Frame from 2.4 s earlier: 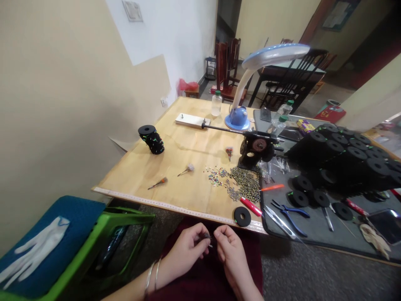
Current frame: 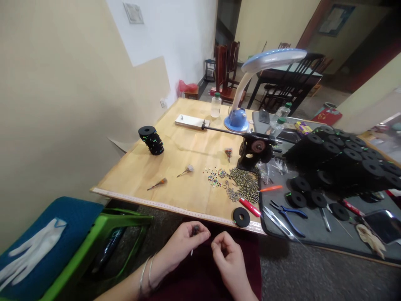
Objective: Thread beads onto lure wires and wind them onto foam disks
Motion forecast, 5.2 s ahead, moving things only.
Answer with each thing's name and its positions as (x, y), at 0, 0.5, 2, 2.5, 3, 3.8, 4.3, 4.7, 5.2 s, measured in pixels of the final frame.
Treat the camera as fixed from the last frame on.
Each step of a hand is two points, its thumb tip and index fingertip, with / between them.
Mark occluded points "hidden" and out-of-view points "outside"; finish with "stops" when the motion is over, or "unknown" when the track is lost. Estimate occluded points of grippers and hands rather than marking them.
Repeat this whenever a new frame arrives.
gray bead-wire bundle with white stem: (195, 232) (197, 234) (206, 239) (205, 239) (207, 237) (203, 234) stops
right hand: (212, 244)/(215, 252) (210, 239)/(209, 228) (208, 231)/(212, 239) (209, 233)/(209, 239) (212, 230)/(214, 238) (211, 236)/(213, 247) stops

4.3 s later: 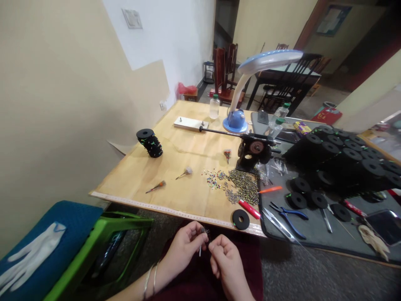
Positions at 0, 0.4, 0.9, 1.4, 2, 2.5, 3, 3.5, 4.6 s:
gray bead-wire bundle with white stem: (202, 237) (204, 237) (204, 237) (205, 237) (206, 240) (207, 241) (205, 241) (202, 239) (198, 230)
left hand: (209, 235)/(204, 239) (208, 237)/(204, 241) (206, 236)/(205, 241) (205, 236)/(204, 240) (205, 240)/(207, 244) (208, 242)/(209, 246) (209, 238)/(207, 242) (211, 245)/(209, 244) (207, 230)/(208, 234)
right hand: (209, 240)/(212, 252) (210, 239)/(213, 250) (210, 239)/(213, 251) (209, 241)/(213, 252) (212, 236)/(213, 246) (215, 233)/(213, 242) (219, 232)/(219, 242) (219, 233)/(219, 242) (210, 250)/(213, 255)

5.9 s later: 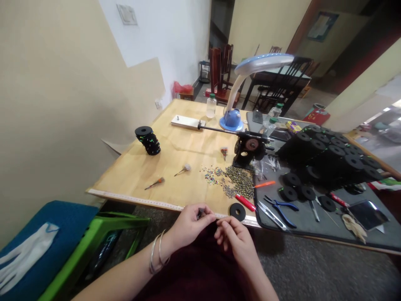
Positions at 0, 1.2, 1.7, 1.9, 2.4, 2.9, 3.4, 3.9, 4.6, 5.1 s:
gray bead-wire bundle with white stem: (201, 214) hidden (197, 190) stops
small brass swivel: hidden hidden hidden hidden (236, 189) (219, 217) (214, 218) stops
left hand: (216, 215)/(214, 222) (201, 195)/(203, 197) (237, 184)/(235, 185) (234, 182)/(233, 183) (234, 190)/(235, 191) (218, 210)/(218, 214) (214, 210)/(216, 216) stops
right hand: (222, 220)/(218, 225) (236, 220)/(235, 228) unknown

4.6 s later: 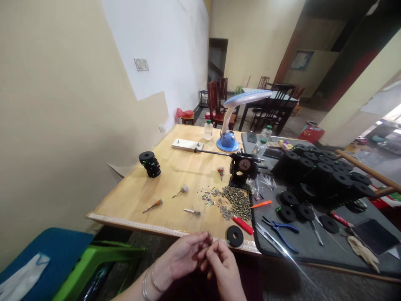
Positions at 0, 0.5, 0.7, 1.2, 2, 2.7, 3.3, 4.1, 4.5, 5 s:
gray bead-wire bundle with white stem: (193, 212) (193, 212) (193, 212) (193, 212) (193, 212) (193, 212) (193, 212) (195, 211) (190, 221) (195, 242)
small brass swivel: (209, 241) (210, 240) (210, 240) (210, 240) (197, 235) (204, 227) (205, 223) stops
left hand: (209, 233)/(212, 239) (208, 232)/(213, 241) (208, 233)/(213, 241) (212, 236)/(214, 240) (199, 224)/(195, 227) (174, 211)/(170, 212) (187, 226)/(187, 232) (193, 214)/(197, 214) (190, 221)/(192, 224) (198, 240)/(194, 247)
right hand: (207, 248)/(208, 260) (208, 246)/(209, 258) (209, 244)/(208, 256) (210, 241)/(210, 252) (200, 238)/(201, 251) (211, 230)/(209, 234) (216, 228)/(213, 219) (205, 229)/(208, 239) (206, 232)/(208, 243) (198, 239)/(201, 250)

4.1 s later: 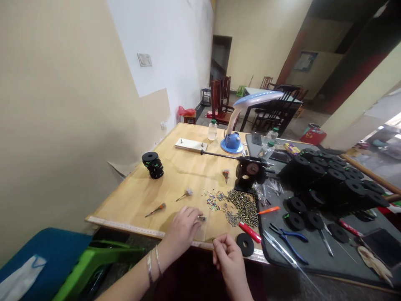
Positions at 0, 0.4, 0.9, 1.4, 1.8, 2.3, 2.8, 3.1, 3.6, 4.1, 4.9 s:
gray bead-wire bundle with white stem: (201, 217) (195, 227) (202, 251) (203, 254) (203, 261) (198, 265) (197, 263) (198, 260) (200, 261) stops
left hand: (199, 221)/(203, 220) (196, 229)/(198, 231) (205, 250)/(200, 257) (204, 255)/(201, 262) (210, 260)/(206, 263) (205, 260)/(200, 267) (203, 257)/(198, 263) (203, 259)/(199, 264) (205, 264)/(202, 271) stops
right hand: (213, 238)/(215, 248) (214, 242)/(215, 252) (206, 250)/(208, 261) (205, 250)/(207, 260) (206, 253)/(209, 264) (204, 261)/(207, 273) (203, 261)/(207, 274) (203, 259)/(208, 271) (206, 254)/(208, 263) (211, 250)/(212, 260) (211, 249)/(213, 260)

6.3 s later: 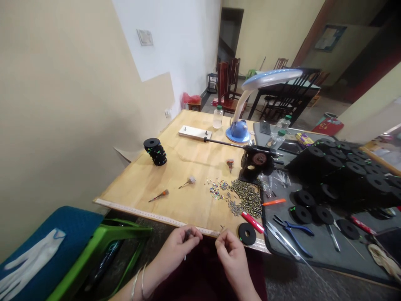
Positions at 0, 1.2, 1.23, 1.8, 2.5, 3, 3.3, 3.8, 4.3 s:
gray bead-wire bundle with white stem: (189, 237) (199, 230) (202, 231) (207, 237) (206, 239) (201, 244) (199, 242) (202, 241) (204, 241)
left hand: (201, 238)/(201, 239) (204, 236)/(205, 225) (204, 236)/(205, 225) (210, 240)/(203, 241) (211, 239)/(207, 237) (209, 237)/(205, 244) (208, 238)/(203, 243) (209, 241)/(203, 246) (207, 243)/(205, 249)
right hand: (218, 241)/(220, 248) (209, 233)/(211, 244) (210, 232)/(212, 243) (212, 233)/(213, 241) (211, 234)/(212, 243) (211, 240)/(214, 252) (208, 243)/(213, 256) (209, 243)/(212, 257) (208, 238)/(209, 245)

